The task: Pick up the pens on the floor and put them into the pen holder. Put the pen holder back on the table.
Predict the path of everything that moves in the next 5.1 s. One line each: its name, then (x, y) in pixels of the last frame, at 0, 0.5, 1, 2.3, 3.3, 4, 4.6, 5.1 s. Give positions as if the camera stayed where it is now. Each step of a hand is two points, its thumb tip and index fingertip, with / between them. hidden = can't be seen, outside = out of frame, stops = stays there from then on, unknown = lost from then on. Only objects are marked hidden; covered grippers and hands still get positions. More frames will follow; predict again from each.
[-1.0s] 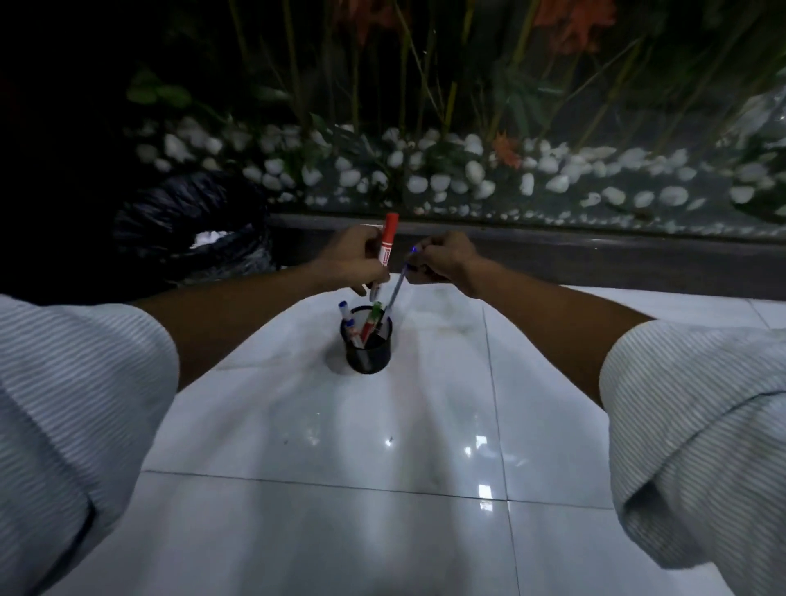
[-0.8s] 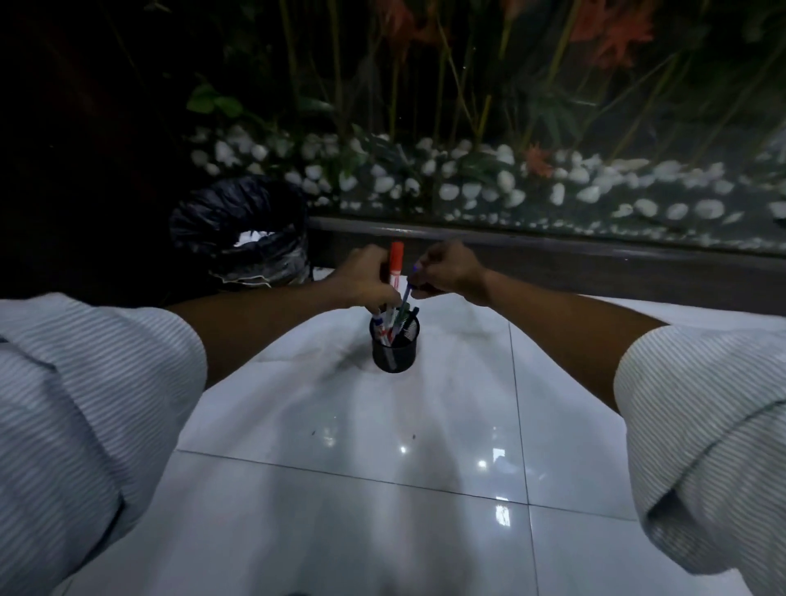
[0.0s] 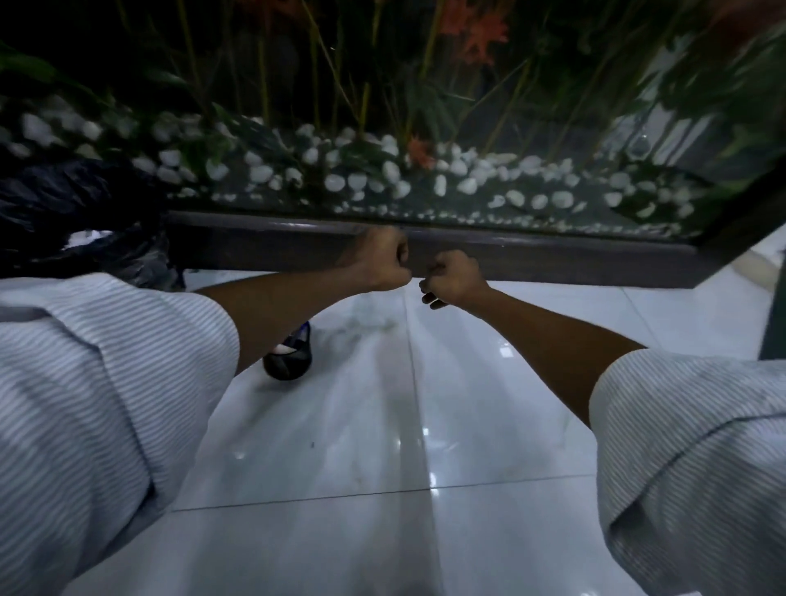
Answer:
black mesh pen holder: (289, 358) (289, 358) (289, 358) (289, 358) (296, 347) outside hidden hidden
blue ballpoint pen: (303, 334) (303, 334) (303, 334) (303, 334) (303, 334) outside hidden hidden
red-capped white marker: hidden (618, 354) (614, 357) (344, 280) (292, 333) outside hidden hidden
left hand: (396, 274)/(401, 269) (464, 346)/(469, 328) (437, 359)/(449, 345) (345, 260)/(333, 255) (301, 363)/(290, 310) outside unknown
right hand: (428, 287)/(428, 277) (550, 361)/(569, 343) (561, 378)/(594, 374) (350, 311)/(354, 299) (344, 311)/(337, 308) outside unknown

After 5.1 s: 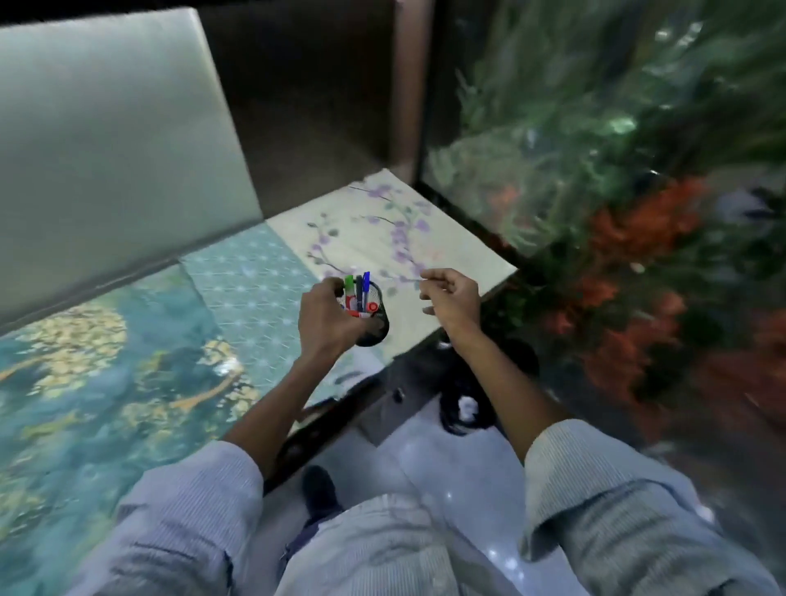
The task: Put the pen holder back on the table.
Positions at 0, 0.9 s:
black mesh pen holder: (367, 320) (172, 266)
blue ballpoint pen: (366, 289) (166, 252)
red-capped white marker: (372, 308) (177, 260)
left hand: (380, 321)/(354, 298) (193, 266)/(151, 259)
right hand: (424, 288)/(421, 281) (212, 228)/(202, 223)

